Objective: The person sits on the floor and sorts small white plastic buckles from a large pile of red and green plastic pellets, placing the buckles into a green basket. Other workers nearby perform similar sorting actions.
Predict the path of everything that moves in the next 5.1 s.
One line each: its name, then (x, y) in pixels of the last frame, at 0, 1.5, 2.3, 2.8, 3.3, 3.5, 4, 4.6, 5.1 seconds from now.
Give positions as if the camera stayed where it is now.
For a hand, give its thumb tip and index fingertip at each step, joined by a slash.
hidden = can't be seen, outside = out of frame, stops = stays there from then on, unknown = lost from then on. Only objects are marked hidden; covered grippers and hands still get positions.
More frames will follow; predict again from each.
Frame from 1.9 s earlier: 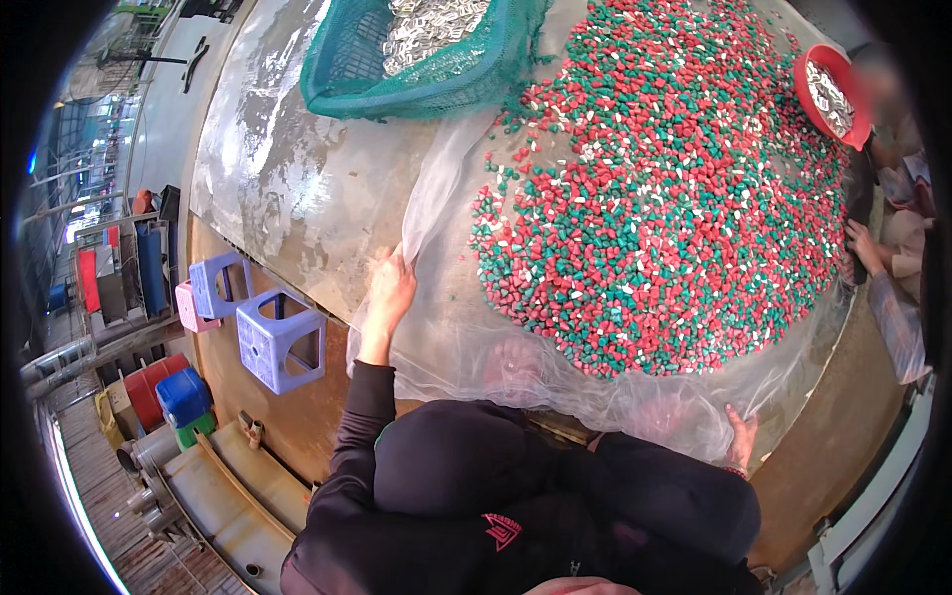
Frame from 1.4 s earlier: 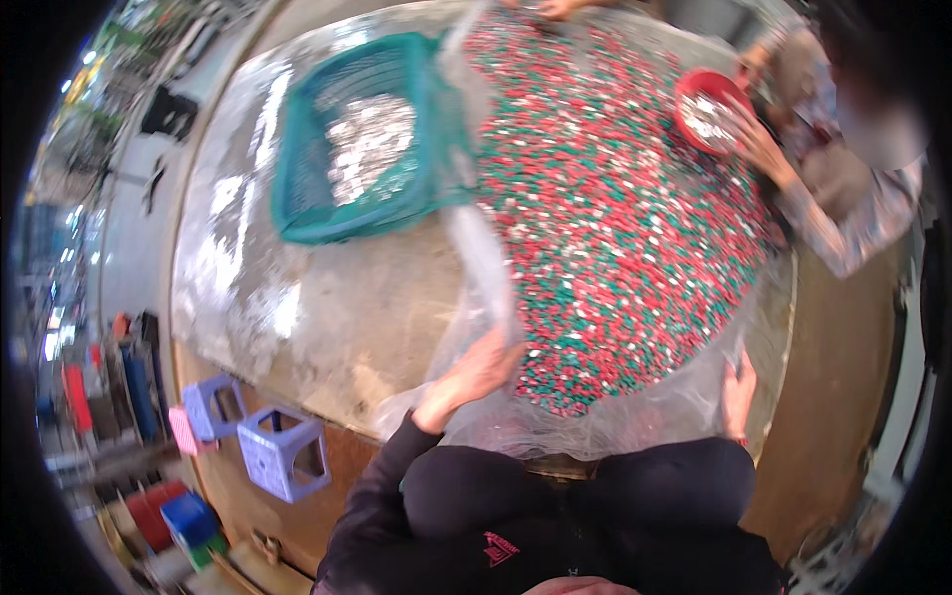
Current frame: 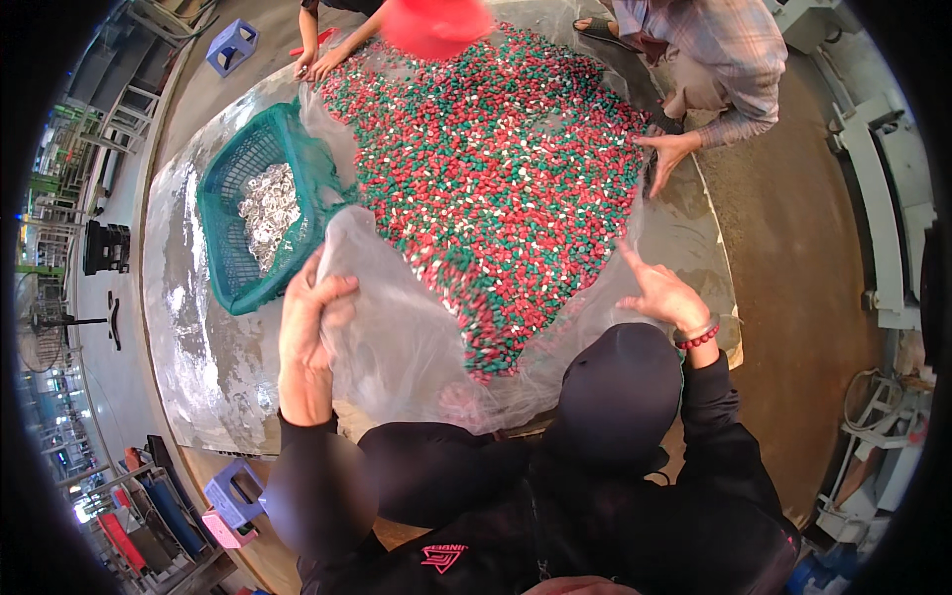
translucent white mesh net: (476, 253) (472, 248) (403, 215) (461, 208) (482, 164) (471, 164) (468, 212) (503, 217) (497, 214)
pile of red, green and white pellets: (491, 178) (480, 184) (439, 105) (427, 113) (458, 104) (456, 108) (460, 129) (459, 125) (469, 108)
left hand: (353, 279)/(344, 242) (369, 416)/(373, 412) (133, 356)/(154, 297) (472, 479)/(432, 438) (535, 271)/(531, 313) (582, 330)/(576, 347) (475, 387)/(470, 383) (646, 397)/(633, 384) (597, 431)/(544, 426)
right hand: (623, 308)/(621, 242) (650, 312)/(645, 306) (851, 237)/(833, 236) (635, 401)/(616, 398) (567, 363)/(576, 359) (525, 414)/(510, 416) (599, 152)/(607, 149) (547, 260)/(539, 294) (532, 271)/(536, 295)

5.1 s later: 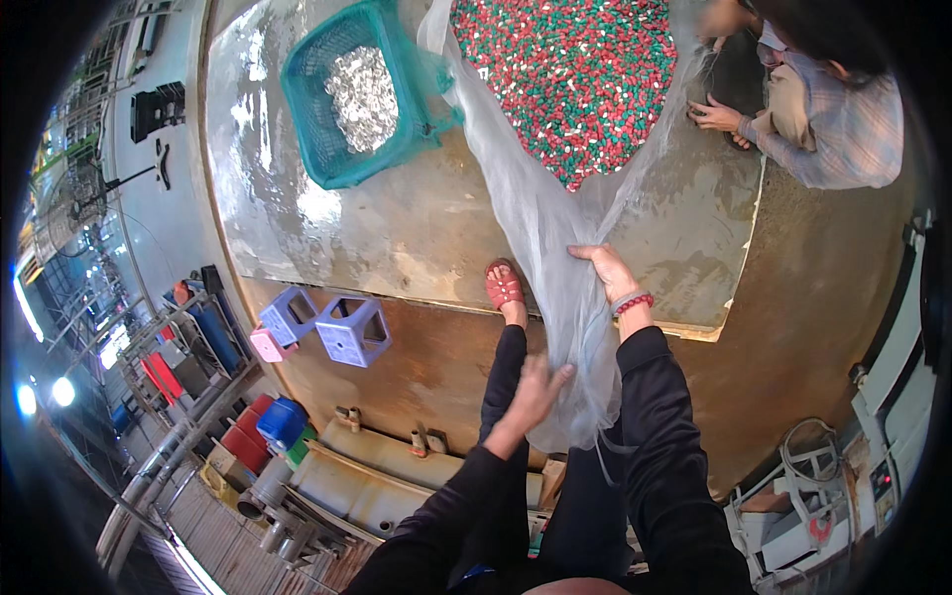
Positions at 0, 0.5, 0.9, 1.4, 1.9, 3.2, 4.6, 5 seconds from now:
translucent white mesh net: (562, 193) (574, 153) (527, 142) (536, 170) (559, 158) (565, 119) (577, 118) (568, 119)
pile of red, green and white pellets: (568, 77) (575, 58) (560, 55) (568, 81) (567, 71) (581, 63) (585, 75) (573, 70)
left hand: (565, 361)/(543, 342) (562, 181)/(530, 192) (409, 181)/(397, 148) (468, 117)/(464, 91) (494, 97)/(486, 97) (363, 121)/(361, 108) (527, 98)/(522, 78) (570, 136)/(571, 105)
right hand: (571, 246)/(570, 254) (579, 251)/(584, 261) (544, 260)/(549, 270) (537, 255)/(539, 258) (538, 245)/(544, 253) (567, 243)/(576, 239) (572, 244)/(585, 248) (553, 253)/(559, 261)

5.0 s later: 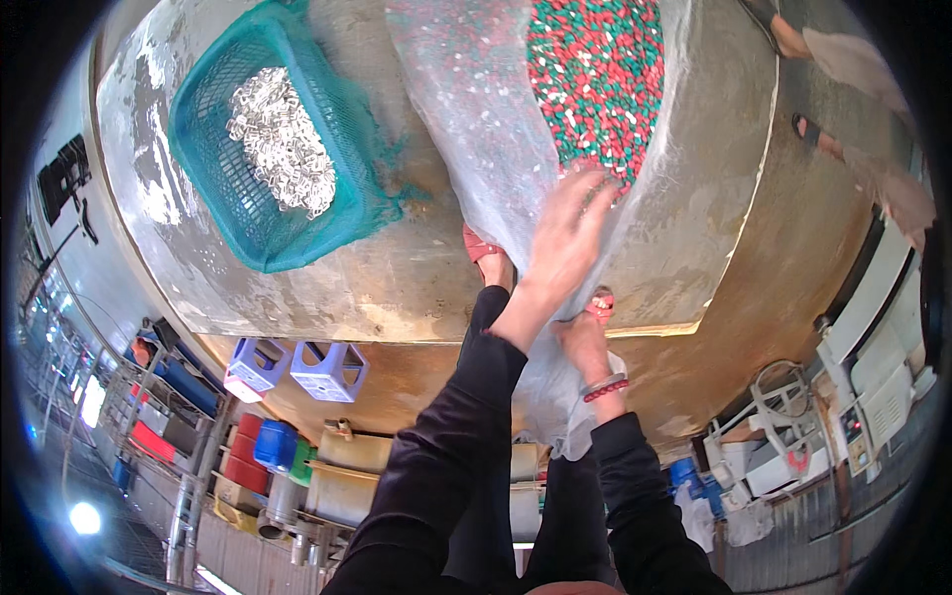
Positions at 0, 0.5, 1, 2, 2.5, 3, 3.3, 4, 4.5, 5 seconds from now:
translucent white mesh net: (558, 149) (540, 191) (540, 163) (563, 109) (556, 96) (630, 174) (598, 154) (587, 86) (586, 76) (600, 150)
pile of red, green and white pellets: (565, 82) (553, 116) (550, 92) (567, 96) (558, 78) (650, 12) (621, 19) (612, 41) (595, 74) (627, 32)
small white buckle: hidden (560, 173) (451, 130) hidden hidden hidden hidden hidden hidden hidden
left hand: (583, 212)/(589, 175) (559, 181)/(558, 173) (442, 151)/(438, 139) (522, 260)/(522, 255) (547, 273)/(547, 274) (586, 384)/(584, 371) (558, 316)/(578, 306) (557, 231)/(543, 240) (568, 232)/(542, 219) (570, 349)/(571, 345)
right hand: (554, 326)/(560, 330) (537, 339)/(542, 339) (557, 331)/(566, 339) (541, 339)/(545, 342) (550, 340)/(552, 340) (601, 469)/(597, 432) (584, 400)/(587, 388) (591, 315)/(594, 324) (584, 322)/(585, 332) (574, 452)/(577, 438)

